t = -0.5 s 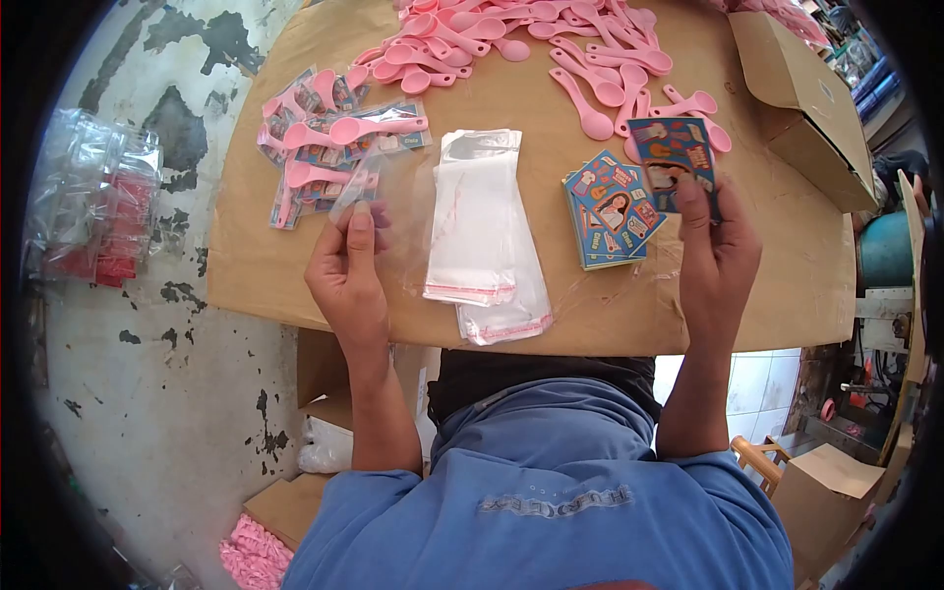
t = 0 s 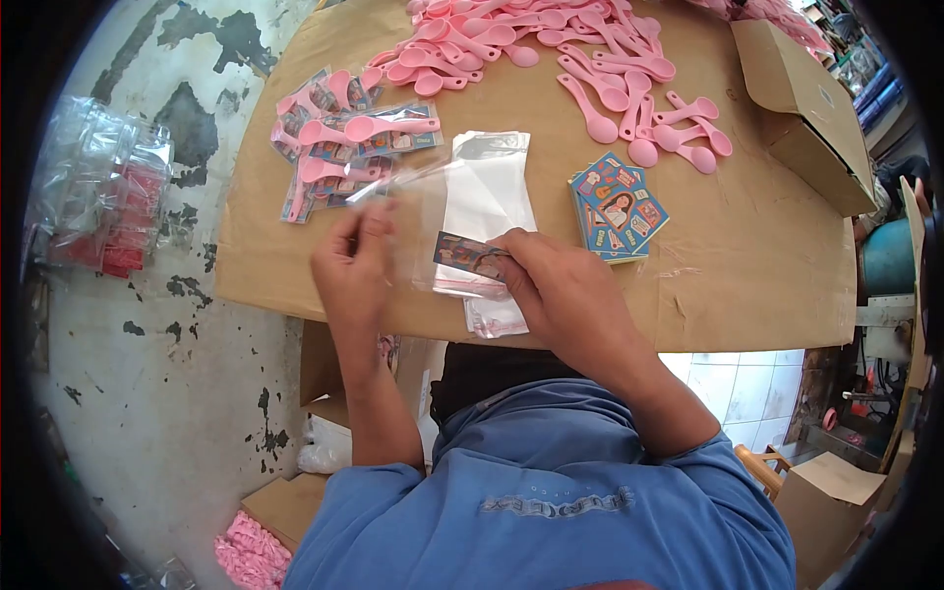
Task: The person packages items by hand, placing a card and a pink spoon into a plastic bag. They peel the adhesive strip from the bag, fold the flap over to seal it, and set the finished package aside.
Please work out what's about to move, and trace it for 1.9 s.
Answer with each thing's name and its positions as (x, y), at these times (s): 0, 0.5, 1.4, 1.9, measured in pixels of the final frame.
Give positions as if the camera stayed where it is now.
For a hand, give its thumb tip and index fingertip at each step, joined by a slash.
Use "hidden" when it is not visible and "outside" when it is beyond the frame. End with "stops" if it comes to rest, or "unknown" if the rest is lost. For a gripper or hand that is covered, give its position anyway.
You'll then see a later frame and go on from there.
blue illustrated card: (475, 257) (543, 222) (526, 196) (503, 257)
clear plastic bag: (409, 211) (416, 180) (493, 191) (482, 248)
left hand: (375, 206)/(385, 205) (410, 189)/(414, 170) (534, 229)/(530, 191) (474, 216)/(438, 120)
right hand: (505, 266)/(511, 262) (566, 237)/(561, 228) (577, 219)/(583, 204) (548, 273)/(558, 261)

